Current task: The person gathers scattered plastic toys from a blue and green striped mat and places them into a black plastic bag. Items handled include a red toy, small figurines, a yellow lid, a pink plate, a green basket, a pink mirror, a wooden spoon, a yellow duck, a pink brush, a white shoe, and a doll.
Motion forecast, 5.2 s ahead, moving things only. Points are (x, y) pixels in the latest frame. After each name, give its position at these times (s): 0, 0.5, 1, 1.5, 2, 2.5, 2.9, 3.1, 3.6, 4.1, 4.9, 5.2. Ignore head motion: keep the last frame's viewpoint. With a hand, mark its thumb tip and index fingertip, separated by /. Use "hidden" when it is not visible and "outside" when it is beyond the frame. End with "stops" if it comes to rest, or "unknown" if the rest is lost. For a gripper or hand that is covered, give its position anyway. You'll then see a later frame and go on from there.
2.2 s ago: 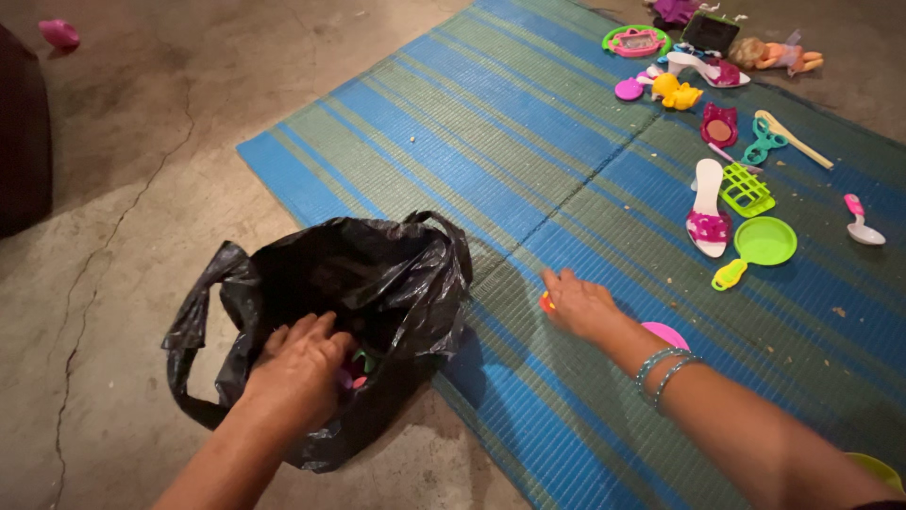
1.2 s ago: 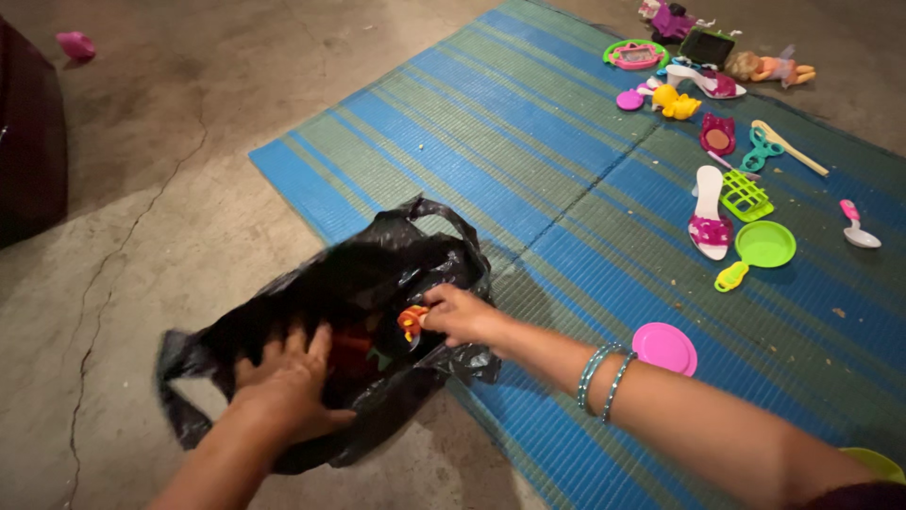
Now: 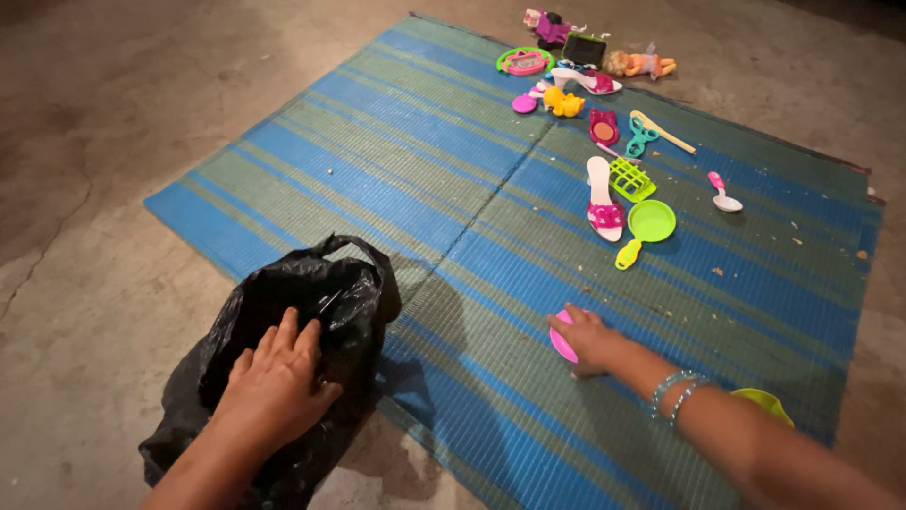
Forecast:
black plastic bag: (280, 368) (281, 370) (278, 376) (277, 385) (405, 294) (405, 294) (405, 294) (405, 294) (405, 294) (270, 397) (285, 368) (282, 383)
pink toy plate: (569, 337) (579, 356) (477, 314) (278, 417) stops
yellow-green toy pot: (763, 408) (763, 408) (763, 408) (763, 408) (763, 408) (763, 408) (763, 408) (727, 379) (514, 308) (336, 355) (281, 386) (281, 386)
left hand: (338, 390)/(311, 318) (316, 413)/(294, 344) (307, 417)/(285, 345) (268, 418)/(269, 332) (400, 382)/(397, 321) (598, 369)/(608, 318) (594, 380)/(600, 330) (565, 368)/(570, 318) (425, 346)/(425, 328) (255, 412)/(256, 390) (231, 383)/(216, 318) (305, 330)/(304, 320)
right hand: (578, 378)/(550, 319) (580, 375)/(569, 317) (469, 299)/(474, 292) (330, 360)/(320, 326) (502, 328)/(496, 313) (690, 394)/(690, 366) (694, 445)/(692, 403) (674, 410)/(679, 392) (525, 321)/(514, 300) (363, 351)/(348, 341) (357, 339)/(355, 292) (353, 348)/(338, 331)

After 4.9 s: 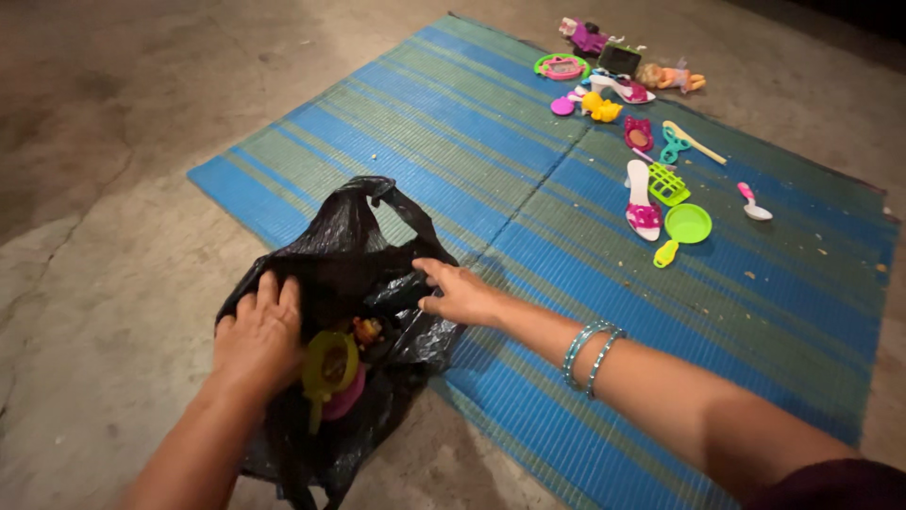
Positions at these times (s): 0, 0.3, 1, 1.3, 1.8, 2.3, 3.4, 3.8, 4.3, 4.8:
black plastic bag: (340, 333) (336, 349) (325, 310) stops
white toy shoe with pink strap: (641, 201) (641, 201) (641, 201) (641, 201) (641, 201) (652, 188) (601, 239) (589, 238) (561, 230) (498, 242)
green toy frying pan: (685, 227) (685, 227) (685, 227) (685, 227) (685, 227) (685, 227) (685, 227) (689, 210) (612, 203) (571, 196)
left hand: (305, 339)/(292, 276) (378, 292)/(376, 284) (494, 242)/(490, 227) (500, 256)/(487, 233) (545, 272)/(523, 236) (576, 275)/(546, 261) (606, 253)/(583, 242) (595, 251)/(573, 242) (570, 243)/(544, 233) (510, 258)/(475, 245)
right hand: (420, 307)/(416, 262) (423, 313)/(405, 296) (548, 265)/(529, 262) (583, 252)/(567, 246) (616, 227)/(613, 192) (638, 223)/(634, 197) (620, 222)/(609, 205) (662, 245)/(665, 214) (614, 212)/(607, 202) (571, 210)/(550, 195)

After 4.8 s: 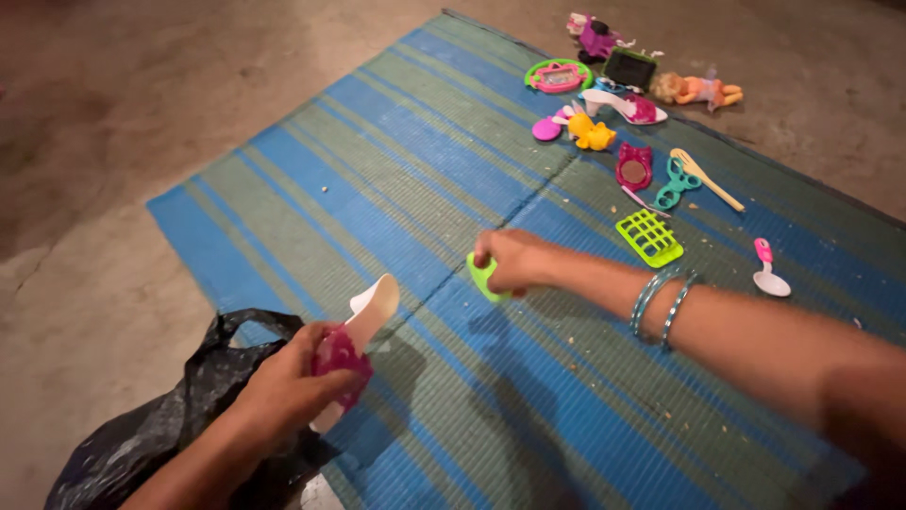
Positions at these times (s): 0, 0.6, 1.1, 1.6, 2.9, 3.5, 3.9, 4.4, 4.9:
black plastic bag: (191, 422) (191, 422) (191, 422) (191, 422) (191, 422) (191, 422) (186, 491) (172, 487) (170, 479)
white toy shoe with pink strap: (353, 348) (323, 380) (314, 383) (314, 375) (341, 365) (297, 394) (275, 413) (246, 456) (253, 423)
green toy frying pan: (486, 276) (459, 347) (415, 317) (378, 300) (217, 360) (130, 440) outside outside (81, 497)
left hand: (363, 371)/(344, 339) (338, 397)/(320, 372) (320, 416)/(309, 380) (334, 407)/(316, 364) (321, 392)/(316, 364) (192, 430)/(205, 429) outside/(190, 480) outside/(75, 453) (147, 509)/(98, 431)
right hand: (495, 288)/(478, 263) (482, 356)/(466, 331) (456, 328)/(449, 309) (434, 319)/(430, 266) (348, 384)/(340, 348) (296, 410)/(308, 393) (260, 433)/(271, 424) (214, 474)/(241, 467) (235, 427)/(251, 369)

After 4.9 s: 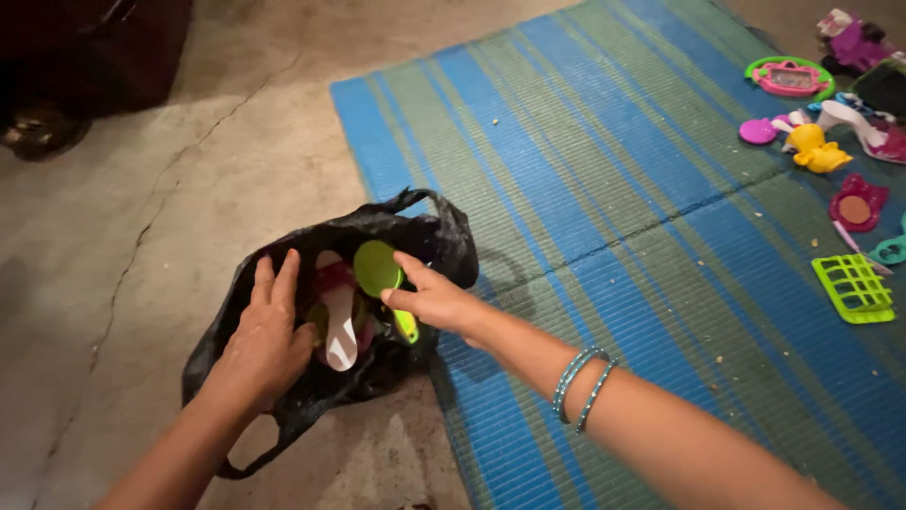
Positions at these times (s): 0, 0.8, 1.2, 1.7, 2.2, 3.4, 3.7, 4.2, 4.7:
black plastic bag: (333, 315) (326, 312) (339, 270) (376, 312) (376, 300) (370, 291) (379, 313) (380, 284) (396, 247)
green toy frying pan: (379, 273) (380, 248) stops
left hand: (305, 333)/(286, 254) (324, 420)/(306, 407) (357, 323)/(358, 328) (366, 338)/(370, 325) (356, 251)/(346, 278) (384, 260)/(362, 207) (370, 339)/(339, 247) (383, 251)/(385, 212) (547, 210)/(555, 177)
right hand: (384, 296)/(398, 254) (465, 304)/(436, 287) (472, 244)/(459, 231) (508, 275)/(481, 241) (493, 265)/(494, 223) (443, 282)/(457, 214) (463, 327)/(473, 248) (511, 262)/(499, 223) (652, 284)/(637, 263)

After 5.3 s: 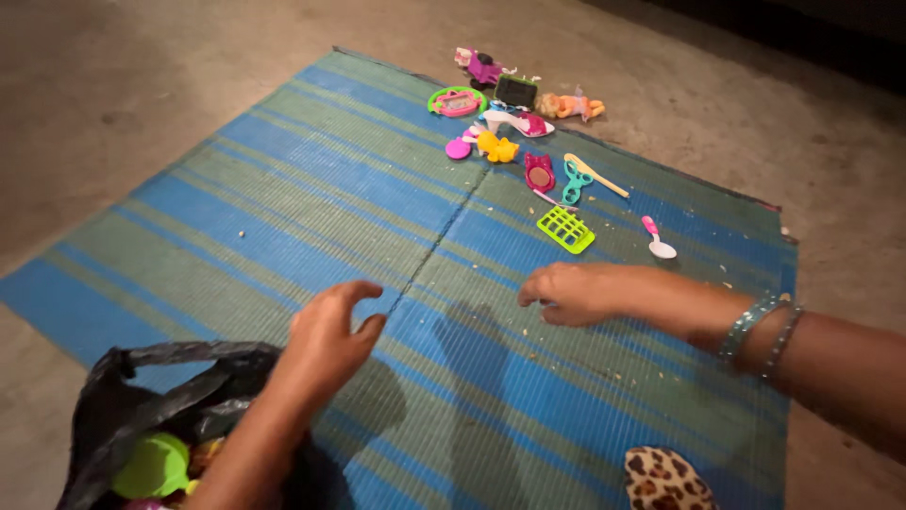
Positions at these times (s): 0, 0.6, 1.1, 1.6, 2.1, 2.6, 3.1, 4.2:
white toy spoon with pink handle: (657, 239) (657, 239) (657, 239) (644, 245) (593, 226) (552, 272) (508, 267) (476, 275)
lime green grid basket: (566, 229) (566, 229) (566, 229) (566, 229) (566, 229) (566, 229) (551, 229) (497, 290)
left hand: (385, 315)/(378, 286) (477, 286)/(468, 265) (541, 275)/(526, 265) (540, 272)/(531, 265) (558, 266)/(525, 229) (556, 277)/(550, 284) (517, 275)/(487, 244) (500, 269)/(498, 281)
right hand: (545, 319)/(519, 305) (538, 274)/(526, 262) (584, 251)/(576, 229) (644, 258)/(652, 236) (599, 240)/(598, 218) (556, 268)/(544, 261) (554, 238)/(552, 212) (520, 251)/(504, 263)

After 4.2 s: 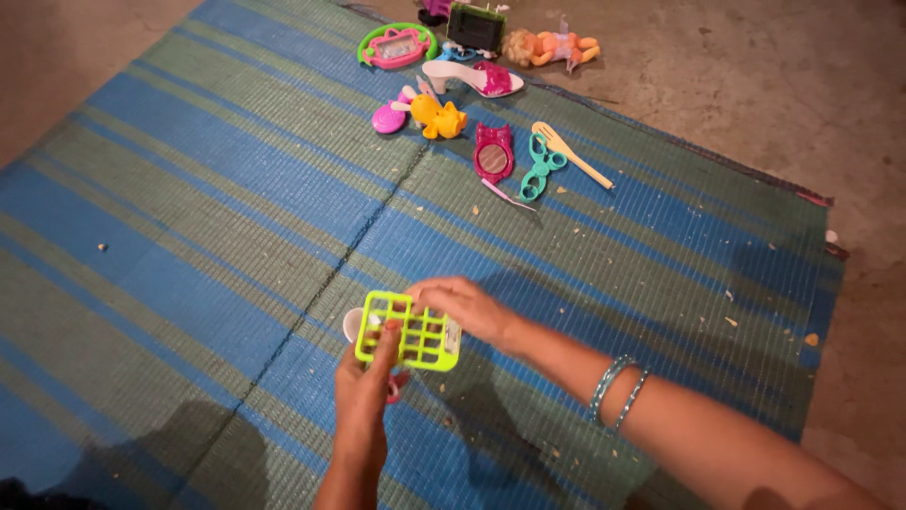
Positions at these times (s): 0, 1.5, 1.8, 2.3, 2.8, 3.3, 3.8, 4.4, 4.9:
white toy spoon with pink handle: (361, 333) (340, 335) (342, 334) (334, 332) (346, 323) (359, 322) (348, 312) (333, 314) (340, 294)
lime green grid basket: (409, 331) (388, 347) (385, 348) (385, 349) (395, 344) (407, 339) (393, 346) (381, 350) (388, 332)
thin lilac toy knife: (507, 195) (379, 316) (358, 339) (358, 363) (368, 354) (382, 349) (349, 353) (331, 353) (339, 329)
teal toy scissors: (541, 167) (541, 167) (541, 167) (541, 167) (517, 188) (393, 271) (347, 321) (336, 322) (347, 298)
magenta toy mirror: (493, 153) (493, 153) (493, 153) (493, 153) (493, 153) (493, 153) (493, 153) (476, 151) (470, 161)
left hand: (387, 332)/(395, 338) (360, 330)/(370, 333) (365, 328)/(373, 332) (355, 334)/(362, 333) (365, 319)/(376, 324) (381, 317)/(393, 323) (374, 319)/(378, 325) (359, 322)/(363, 330) (367, 299)/(371, 303)
right hand: (421, 300)/(405, 309) (400, 331)/(393, 317) (392, 352)/(386, 337) (444, 259)/(444, 228) (509, 234)/(511, 221) (441, 297)/(436, 274) (404, 346)/(397, 313) (449, 207)/(456, 163) (467, 185)/(474, 175)

